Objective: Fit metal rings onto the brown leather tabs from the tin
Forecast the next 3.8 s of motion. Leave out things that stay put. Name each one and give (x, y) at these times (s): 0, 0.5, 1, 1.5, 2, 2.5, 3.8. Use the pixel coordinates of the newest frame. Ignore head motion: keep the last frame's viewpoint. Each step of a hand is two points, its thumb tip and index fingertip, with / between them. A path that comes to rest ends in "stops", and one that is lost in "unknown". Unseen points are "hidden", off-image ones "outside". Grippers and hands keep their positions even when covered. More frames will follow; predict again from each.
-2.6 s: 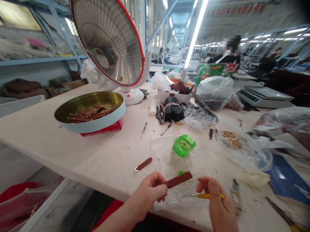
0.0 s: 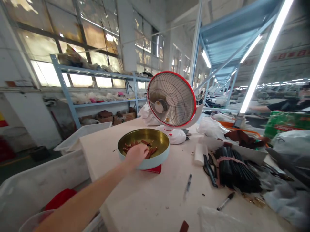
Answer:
brown leather tab: (150, 153) (157, 156) hidden hidden hidden hidden outside
left hand: (150, 154)/(149, 157) (157, 163)/(158, 164) unknown

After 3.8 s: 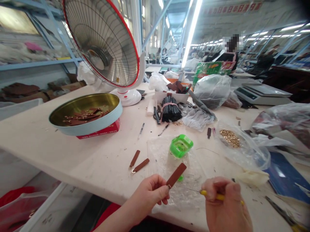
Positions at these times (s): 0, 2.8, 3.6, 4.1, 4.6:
yellow-handled awl: (214, 195) (172, 204) outside (169, 200) (163, 191)
brown leather tab: (176, 175) (136, 161) stops
brown leather tab: hidden (167, 187) (173, 216) (170, 177) (163, 176)
left hand: (170, 189)/(164, 191) (144, 208)/(141, 203) (151, 230)/outside (156, 189)/(152, 195) (150, 183)/(147, 189)
right hand: (234, 183)/(213, 190) (156, 194)/(161, 198) (151, 227)/(158, 216) (159, 187)/(160, 191) (153, 180)/(155, 185)

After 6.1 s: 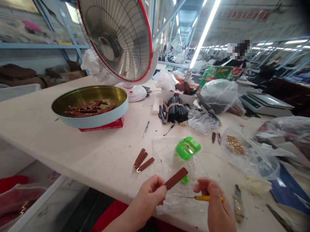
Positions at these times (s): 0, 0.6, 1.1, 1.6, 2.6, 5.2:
yellow-handled awl: (203, 198) (195, 191) (192, 204) (200, 222) (209, 196) hidden
brown leather tab: (176, 179) (182, 176) (175, 186) (192, 195) (180, 181) hidden
left hand: (166, 189)/(164, 191) (183, 182)/(174, 190) (180, 201)/(170, 208) (174, 203)/(169, 211) (169, 188)/(167, 192) (92, 101)/(91, 103)
right hand: (211, 183)/(199, 184) (191, 178)/(184, 183) (185, 186)/(182, 206) (185, 200)/(185, 223) (207, 183)/(201, 185) unknown

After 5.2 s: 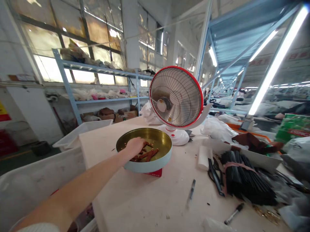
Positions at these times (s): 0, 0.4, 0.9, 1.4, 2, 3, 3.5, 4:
left hand: (146, 145)/(144, 145) (152, 144)/(151, 142) (164, 182)/(168, 185) unknown

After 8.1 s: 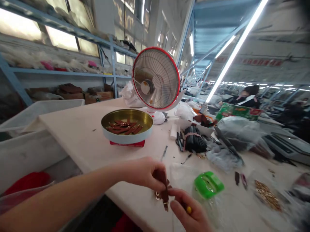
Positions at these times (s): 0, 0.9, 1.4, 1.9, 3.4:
brown leather tab: (164, 190) (220, 223) (224, 224) (228, 225) (213, 228)
left hand: (161, 189)/(163, 186) (199, 224)/(193, 231) unknown

